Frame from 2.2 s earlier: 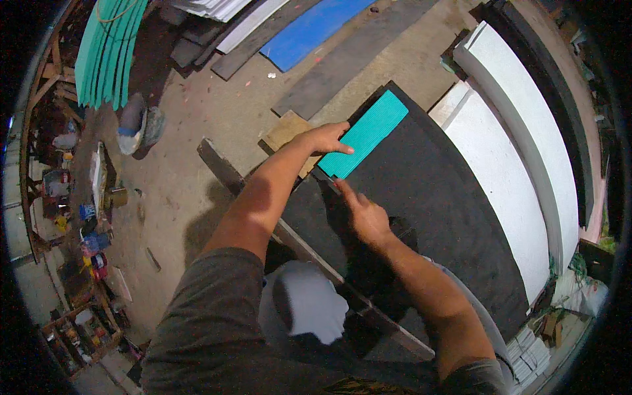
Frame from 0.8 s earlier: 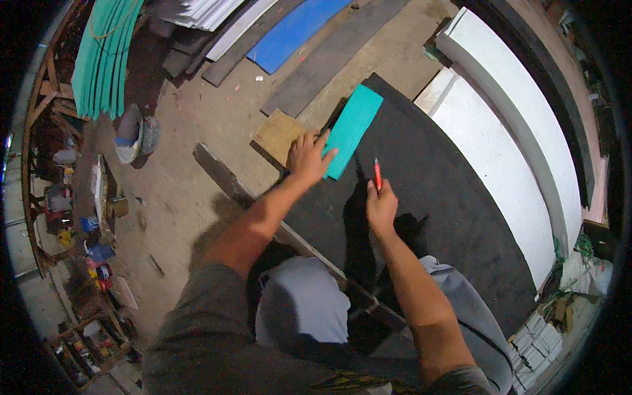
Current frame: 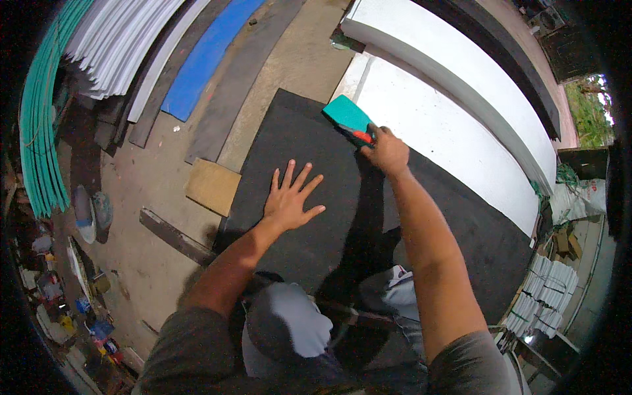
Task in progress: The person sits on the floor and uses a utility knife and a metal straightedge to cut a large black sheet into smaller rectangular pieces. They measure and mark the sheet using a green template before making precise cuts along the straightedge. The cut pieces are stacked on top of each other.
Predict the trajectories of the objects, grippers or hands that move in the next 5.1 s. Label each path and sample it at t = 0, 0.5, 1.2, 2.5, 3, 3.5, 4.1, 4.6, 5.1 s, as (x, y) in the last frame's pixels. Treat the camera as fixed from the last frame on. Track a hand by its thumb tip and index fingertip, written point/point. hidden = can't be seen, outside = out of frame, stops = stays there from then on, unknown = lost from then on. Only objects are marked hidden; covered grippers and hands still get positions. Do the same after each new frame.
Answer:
green rectangular template: (354, 118) (388, 111) stops
red utility knife: (361, 136) (356, 156) (349, 200) (441, 310) (460, 287) (469, 287) (474, 292) (474, 286) (474, 285)
long metal straightedge: (314, 302) (314, 302) (314, 302) (400, 293) (420, 268) (420, 269) (412, 270) (394, 264) (395, 263)
left hand: (321, 208)/(319, 175) (320, 206)/(319, 173) (315, 201)/(314, 169) (348, 299)/(369, 282) (370, 273)/(390, 254) (357, 265)/(375, 250) (376, 276)/(391, 255) (367, 272)/(376, 250) (371, 270)/(377, 251)
right hand: (363, 150)/(371, 126) (365, 170)/(369, 157) (352, 210)/(355, 193) (442, 315)/(451, 303) (456, 294)/(471, 278) (464, 295)/(476, 282) (469, 298)/(481, 284) stops

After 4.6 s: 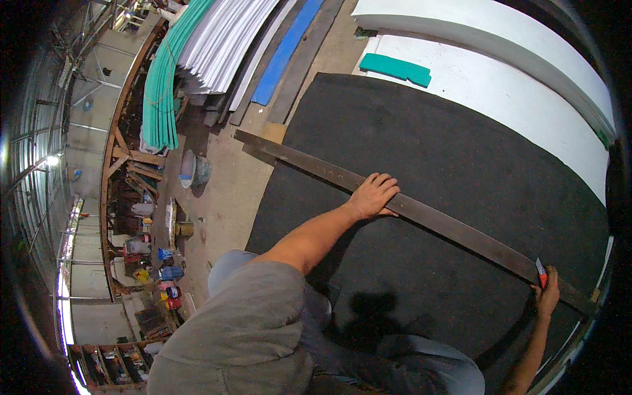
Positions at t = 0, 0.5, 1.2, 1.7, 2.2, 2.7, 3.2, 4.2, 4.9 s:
red utility knife: (542, 276) (543, 277) (539, 276) (533, 273) (531, 274) (532, 275) (536, 270) (459, 221) (456, 223)
long metal straightedge: (433, 220) (434, 220) (458, 232) (475, 240) (473, 243) (471, 244) (472, 240) (433, 234) (438, 248)
left hand: (393, 214)/(399, 188) (396, 211)/(399, 187) (391, 211)/(395, 184) (369, 201)/(377, 177) (366, 202)/(375, 178) (363, 202)/(375, 179) (367, 204)/(378, 181) (377, 179)/(376, 154) (375, 185)/(373, 162)
right hand: (537, 287)/(552, 267) (538, 289)/(552, 267) (534, 286)/(548, 265) (528, 283)/(545, 261) (528, 284)/(542, 265) (528, 287)/(542, 264) (530, 283)/(545, 264) (462, 228)/(471, 221) (458, 229)/(467, 223)

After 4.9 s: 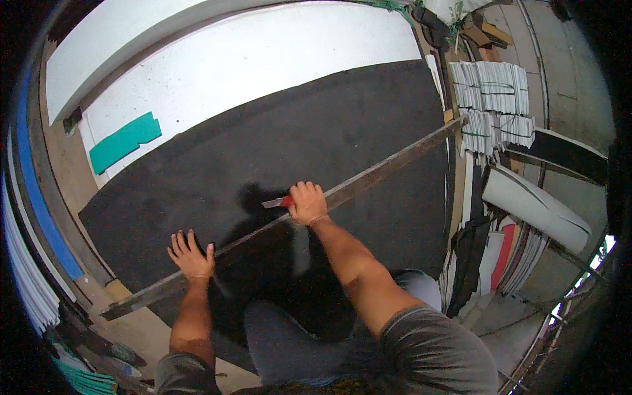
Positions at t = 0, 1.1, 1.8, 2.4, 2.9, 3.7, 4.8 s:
red utility knife: (285, 201) (258, 203) (254, 201) (256, 199) (227, 210) (147, 280) (163, 276)
long metal straightedge: (291, 222) (228, 248) (213, 257) (208, 259) (199, 266) (135, 285) (203, 263)
left hand: (209, 243)/(189, 231) (159, 269)/(151, 285) (138, 298)/(140, 294) (131, 301)/(133, 291) (130, 293)/(143, 293) (127, 294)/(141, 292) (125, 300)/(136, 288)
right hand: (291, 203)/(294, 193) (260, 205)/(264, 197) (254, 205)/(260, 195) (256, 201)/(262, 194) (228, 218)/(226, 210) (150, 282)/(153, 275) (169, 278)/(170, 269)

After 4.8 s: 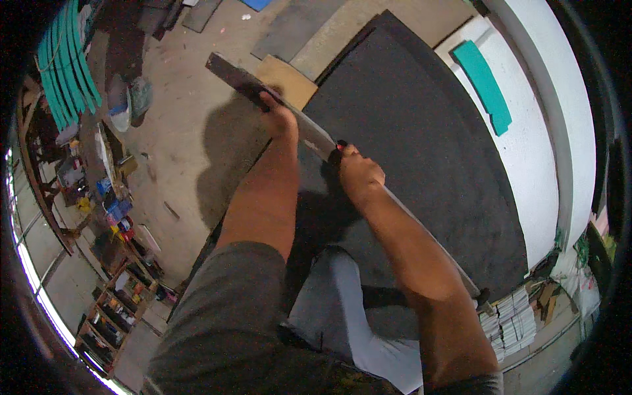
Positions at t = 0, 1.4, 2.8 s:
red utility knife: (341, 148) (423, 231) (417, 225)
long metal straightedge: (380, 194) (381, 206) (424, 242)
left hand: (262, 91)/(270, 96) (252, 90)/(240, 102) (365, 176)/(341, 170)
right hand: (350, 161)/(354, 156) (429, 245)/(432, 238) (419, 233)/(418, 229)

